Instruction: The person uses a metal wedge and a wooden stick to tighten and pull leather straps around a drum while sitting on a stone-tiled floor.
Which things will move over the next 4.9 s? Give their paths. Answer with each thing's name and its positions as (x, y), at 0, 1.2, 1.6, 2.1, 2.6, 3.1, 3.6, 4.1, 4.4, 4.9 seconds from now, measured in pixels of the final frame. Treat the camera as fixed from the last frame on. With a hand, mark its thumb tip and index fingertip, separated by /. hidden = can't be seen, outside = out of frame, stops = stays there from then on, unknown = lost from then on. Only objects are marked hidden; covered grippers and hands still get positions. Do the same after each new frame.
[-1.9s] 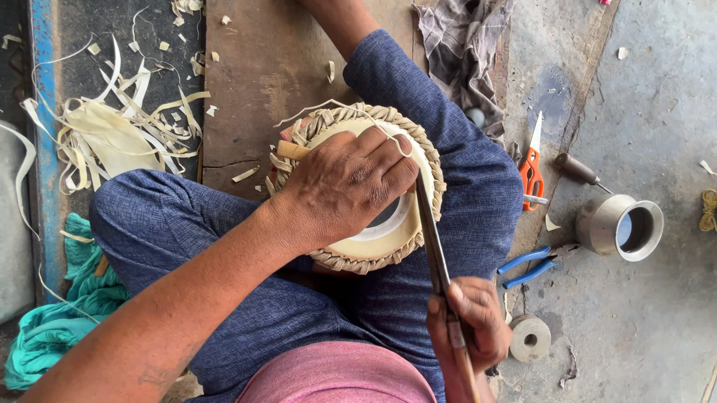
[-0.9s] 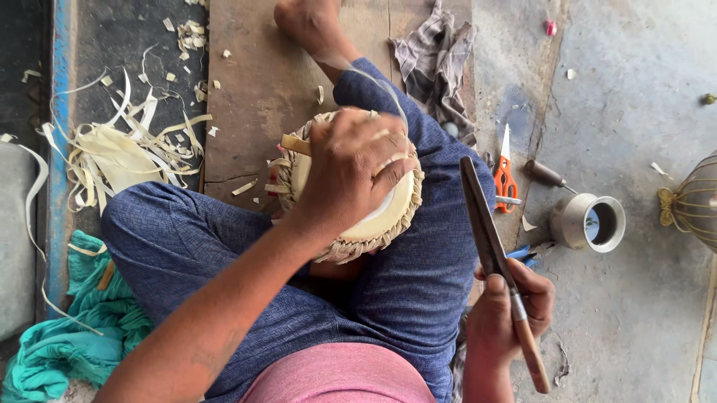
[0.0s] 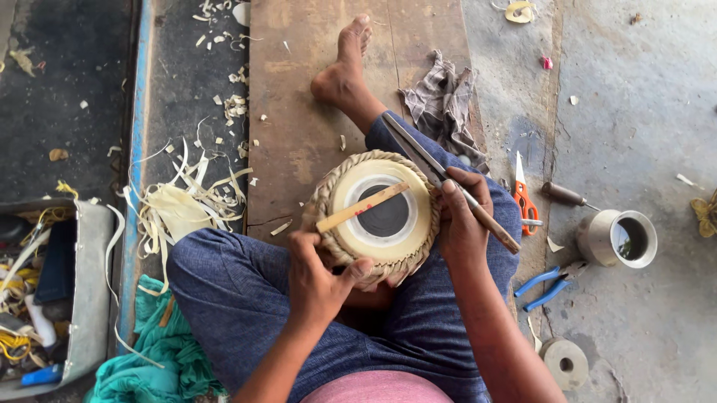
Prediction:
long metal blade with wooden handle: (450, 182) (463, 240) (465, 253) (467, 265) (465, 271) (461, 279) (454, 284) (445, 292) (473, 298) (508, 295)
flat wooden stick: (362, 207) (306, 227) (305, 216) (310, 210) (309, 204) (312, 197) (312, 190) (317, 183) (320, 181) (322, 180)
left hand: (371, 263)/(320, 233) (388, 198)/(385, 189) (389, 196)/(385, 186) (395, 195)/(389, 184) (394, 199)/(393, 183) (394, 202)/(397, 182) (395, 202)/(399, 185) (395, 201)/(402, 186) (401, 197)/(396, 187) (380, 211)/(378, 213)
right hand: (450, 186)/(453, 173) (454, 244)/(462, 229) (456, 262)/(466, 243) (454, 266)/(467, 252) (454, 273)/(465, 262) (450, 281)/(465, 270) (445, 288)/(460, 277) (435, 297)/(452, 287) (463, 299)/(478, 293) (498, 291)/(512, 281)

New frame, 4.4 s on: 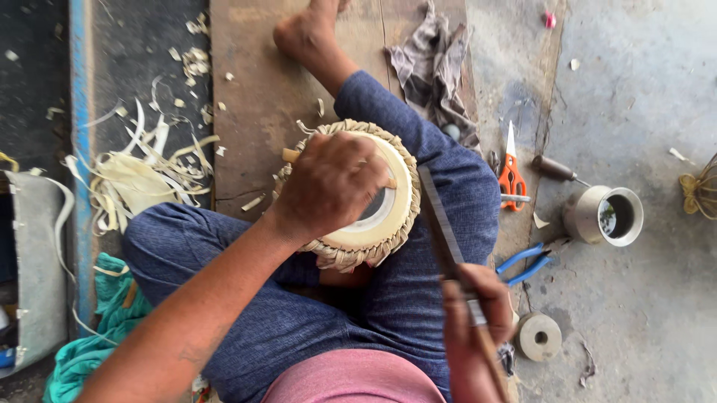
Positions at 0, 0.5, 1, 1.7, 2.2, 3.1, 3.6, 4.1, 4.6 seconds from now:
tabla drum with braided rim: (350, 194) (343, 212) (344, 202) (338, 194) (351, 186) (348, 174) stops
long metal blade with wooden handle: (462, 282) (499, 279) (423, 214) (461, 206) (448, 210) (448, 228) (446, 235) (440, 243) (436, 258)
flat wooden stick: (292, 156) (294, 154) (337, 157) (340, 167) (272, 206) (275, 181) (278, 173) (279, 163) (282, 154)
left hand: (385, 175)/(378, 164) (361, 191)/(358, 193) (285, 115)/(298, 98) (336, 184)/(320, 162) (365, 171)/(355, 154) (368, 171)/(366, 156) (370, 171)/(367, 159) (372, 172)/(372, 155) (372, 175)/(376, 155)
right hand: (450, 284)/(467, 277) (489, 276)/(504, 264) (421, 220)/(428, 205) (447, 213)/(463, 192) (432, 223)/(443, 199) (436, 233)/(447, 218) (434, 236)/(445, 221) (431, 244)/(444, 230) (424, 254)/(440, 244)

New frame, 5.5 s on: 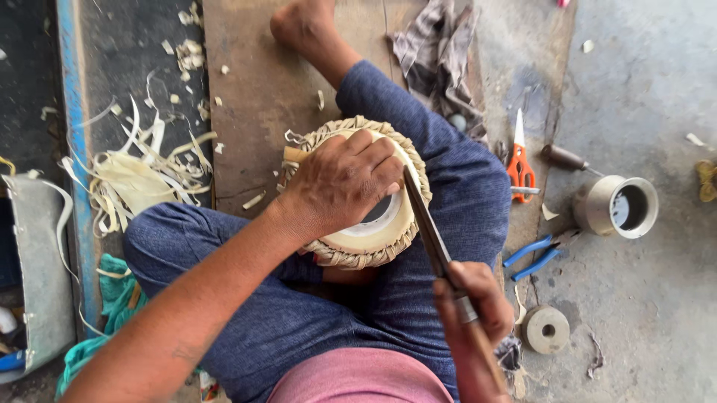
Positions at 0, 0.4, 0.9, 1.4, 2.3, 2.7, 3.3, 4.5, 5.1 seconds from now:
tabla drum with braided rim: (355, 193) (356, 229) (356, 229) (356, 229) (355, 195) (358, 198) (357, 199) (347, 201) (348, 202)
long metal blade with wooden handle: (453, 282) (530, 285) (539, 299) (523, 271) (528, 270) (472, 238) (459, 170) (463, 198) (468, 225)
flat wooden stick: (297, 156) (343, 203) (343, 203) (343, 203) (302, 163) (341, 180) (341, 180) (281, 210) (277, 198)
thin leather trimming: (291, 135) (291, 135) hidden hidden hidden (337, 110) hidden (305, 125) (305, 125)
left hand: (394, 187)/(393, 165) (364, 260)/(357, 247) (376, 337)/(375, 327) (424, 352)/(424, 348) (369, 205)/(386, 197) (330, 108)/(335, 100) (276, 140)/(271, 129) (365, 175)/(361, 157) (366, 177)/(364, 159)
right hand: (442, 281)/(456, 273) (521, 286)/(535, 277) (527, 304)/(544, 289) (517, 285)/(530, 273) (519, 277)/(531, 263) (470, 249)/(479, 231) (457, 178)/(468, 155) (451, 212)/(460, 186) (455, 232)/(466, 210)

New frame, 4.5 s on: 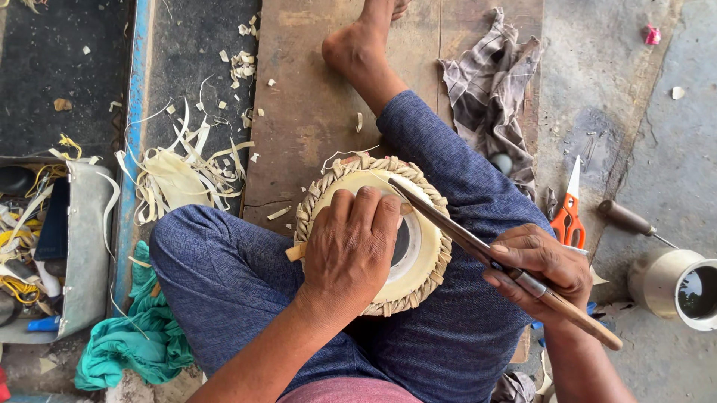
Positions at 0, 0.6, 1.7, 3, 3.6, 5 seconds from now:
long metal blade with wooden handle: (500, 262) (499, 293) (479, 311) (464, 326) (453, 337) (515, 259)
flat wooden stick: (297, 252) (296, 236) (301, 219) (308, 201) (309, 190) (352, 218)
left hand: (393, 221)/(391, 202) (394, 222)/(394, 203) (399, 225)/(403, 203) (404, 231)/(413, 209) (403, 228)/(416, 212) (319, 265)/(301, 253)
right hand: (483, 273)/(498, 248) (484, 295)/(500, 278) (469, 314)/(485, 303) (452, 326)/(473, 324) (444, 335)/(464, 337) (500, 261)/(526, 247)

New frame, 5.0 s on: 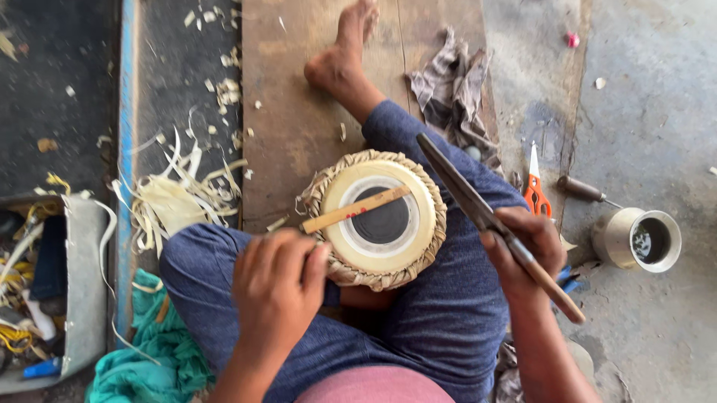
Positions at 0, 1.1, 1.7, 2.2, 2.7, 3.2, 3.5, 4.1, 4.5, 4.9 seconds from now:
long metal blade with wooden handle: (497, 228) (483, 267) (477, 274) (472, 283) (469, 288) (466, 293) (462, 294) (456, 308) (532, 313) (530, 312)
flat wooden stick: (355, 209) (310, 207) (314, 195) (318, 184) (319, 175) (322, 168) (323, 163) (325, 162) (371, 194) (371, 194)
thin leather trimming: (300, 204) (300, 204) (300, 204) (300, 204) (300, 204) (300, 204) (300, 204) (300, 204) (292, 175) (281, 138)
left hand: (332, 255)/(313, 248) (394, 198)/(394, 182) (398, 201)/(398, 183) (401, 201)/(405, 182) (401, 203)/(406, 182) (403, 203)/(408, 182) (402, 203)/(408, 182) (407, 205)/(407, 188) (377, 164)/(379, 167) (321, 198)/(331, 191)
right hand: (485, 232)/(504, 216) (469, 269)/(483, 250) (466, 277)/(480, 264) (462, 283)/(478, 274) (461, 290)/(476, 280) (457, 295)/(473, 286) (456, 299)/(473, 291) (448, 313)/(467, 308) (520, 313)/(540, 312) (517, 310)/(536, 308)

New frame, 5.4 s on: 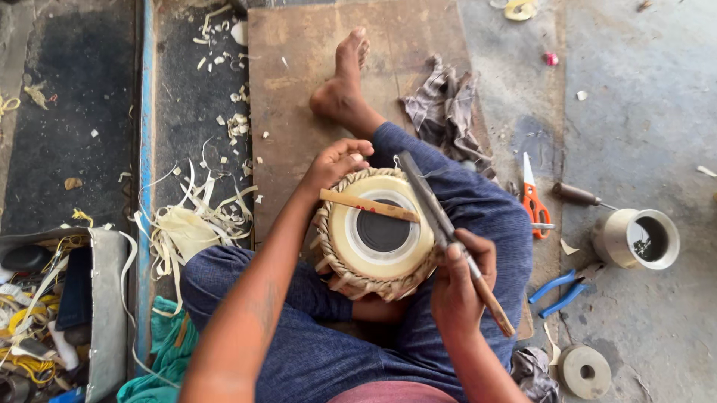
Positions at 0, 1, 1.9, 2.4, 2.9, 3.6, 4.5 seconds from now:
tabla drum with braided rim: (375, 233) (375, 223) (373, 223) (372, 221) (371, 217) (371, 217) (365, 222)
long metal blade with wooden handle: (454, 244) (478, 236) (482, 253) (476, 263) (472, 273) (467, 279) (455, 309)
flat wooden stick: (369, 206) (326, 217) (323, 200) (320, 194) (319, 185) (323, 179) (313, 182)
left hand: (358, 155)/(367, 144) (384, 210)/(373, 194) (384, 208)/(381, 199) (388, 213)/(384, 197) (389, 211)/(388, 192) (393, 213)/(394, 192) (392, 216)/(399, 197)
right hand: (456, 250)/(462, 237) (462, 245)/(471, 221) (469, 259)/(477, 240) (468, 266)/(477, 251) (464, 277)/(475, 263) (459, 282)/(471, 269) (448, 315)/(462, 303)

